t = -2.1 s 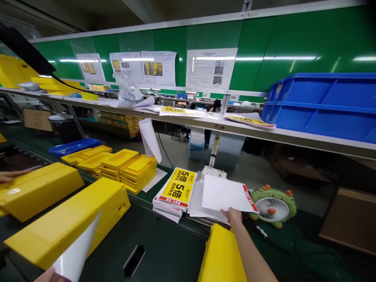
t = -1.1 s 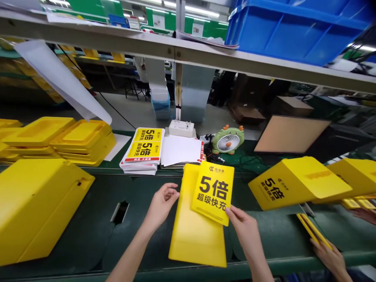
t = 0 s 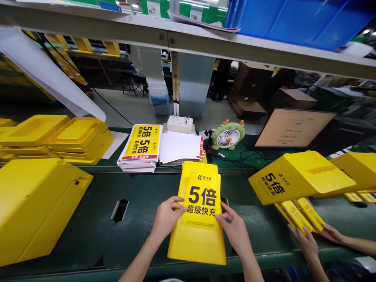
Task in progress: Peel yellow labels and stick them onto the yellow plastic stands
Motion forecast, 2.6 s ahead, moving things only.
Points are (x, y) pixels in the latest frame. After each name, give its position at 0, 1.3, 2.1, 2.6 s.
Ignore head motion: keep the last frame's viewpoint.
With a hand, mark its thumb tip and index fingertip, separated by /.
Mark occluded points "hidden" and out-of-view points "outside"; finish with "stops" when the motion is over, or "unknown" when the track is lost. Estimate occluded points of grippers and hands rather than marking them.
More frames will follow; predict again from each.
left hand: (187, 207)/(183, 204) (187, 206)/(183, 206) (187, 205)/(183, 207) (183, 219)/(173, 201)
right hand: (217, 214)/(217, 213) (217, 213)/(219, 208) (217, 213)/(220, 208) (224, 228)/(236, 214)

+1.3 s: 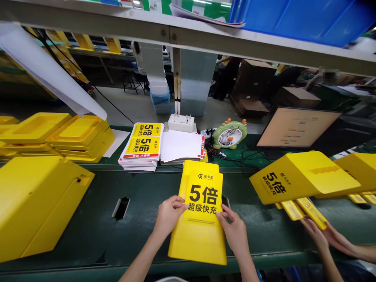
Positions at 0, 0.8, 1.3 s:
left hand: (188, 206)/(184, 205) (188, 204)/(184, 206) (184, 218)/(174, 200)
right hand: (219, 213)/(221, 208) (219, 212)/(221, 207) (225, 228)/(237, 213)

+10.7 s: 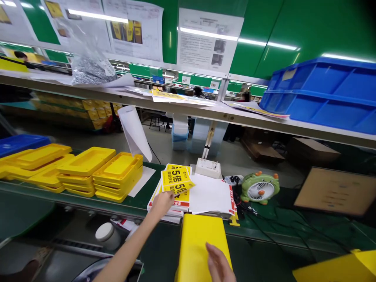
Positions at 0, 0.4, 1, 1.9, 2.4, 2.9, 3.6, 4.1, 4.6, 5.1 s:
yellow printed label: (181, 188) (191, 194) (181, 183) (179, 184) (170, 184) (172, 181) (91, 202) (221, 265) outside outside
yellow printed label: (170, 180) (177, 185) (171, 181) (170, 186) (152, 193) (158, 186) (164, 193) (168, 195) stops
white backing sheet with red strip: (177, 185) (188, 194) (180, 187) (177, 189) (166, 193) (168, 188) (176, 192) (180, 194) stops
left hand: (174, 198)/(174, 200) (183, 214)/(185, 206) (176, 202)/(178, 205) (176, 203)/(177, 205) (175, 202)/(175, 205) (175, 200)/(176, 203) (116, 221)/(113, 220) (191, 275)/(179, 246) outside outside

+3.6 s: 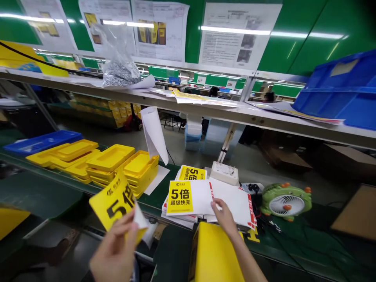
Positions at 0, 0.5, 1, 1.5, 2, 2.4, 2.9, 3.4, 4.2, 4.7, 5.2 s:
yellow plastic stand: (216, 255) (216, 255) (216, 255) (216, 255) (216, 255) (216, 255) (216, 255) (216, 255) outside outside outside
yellow printed label: (117, 208) outside outside outside outside outside outside outside outside stops
left hand: (138, 227)/(135, 225) outside/(201, 264) outside outside outside outside outside outside outside outside/(229, 260) outside
right hand: (213, 208)/(214, 205) outside/(254, 281) outside outside outside outside outside outside outside outside/(236, 263) (255, 265)/(247, 255)

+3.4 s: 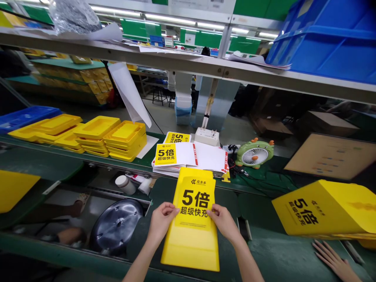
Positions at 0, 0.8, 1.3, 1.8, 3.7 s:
yellow plastic stand: (192, 221) (194, 219) (194, 208) (193, 207) (190, 212)
left hand: (179, 210)/(173, 209) (176, 229)/(174, 214) (195, 197)/(196, 183) (205, 231)/(213, 215) (196, 252)/(208, 239)
right hand: (208, 211)/(208, 215) (221, 217)/(230, 204) (199, 196)/(200, 185) (214, 186)/(212, 184) unknown

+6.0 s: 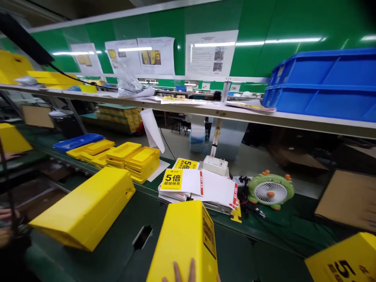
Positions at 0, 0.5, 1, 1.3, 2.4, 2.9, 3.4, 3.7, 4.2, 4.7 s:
yellow printed label: (172, 179) (171, 180) (190, 202) (188, 217) hidden (190, 219) (204, 250) stops
white backing sheet with red strip: (183, 181) (182, 181) (212, 215) (218, 220) (212, 187) stops

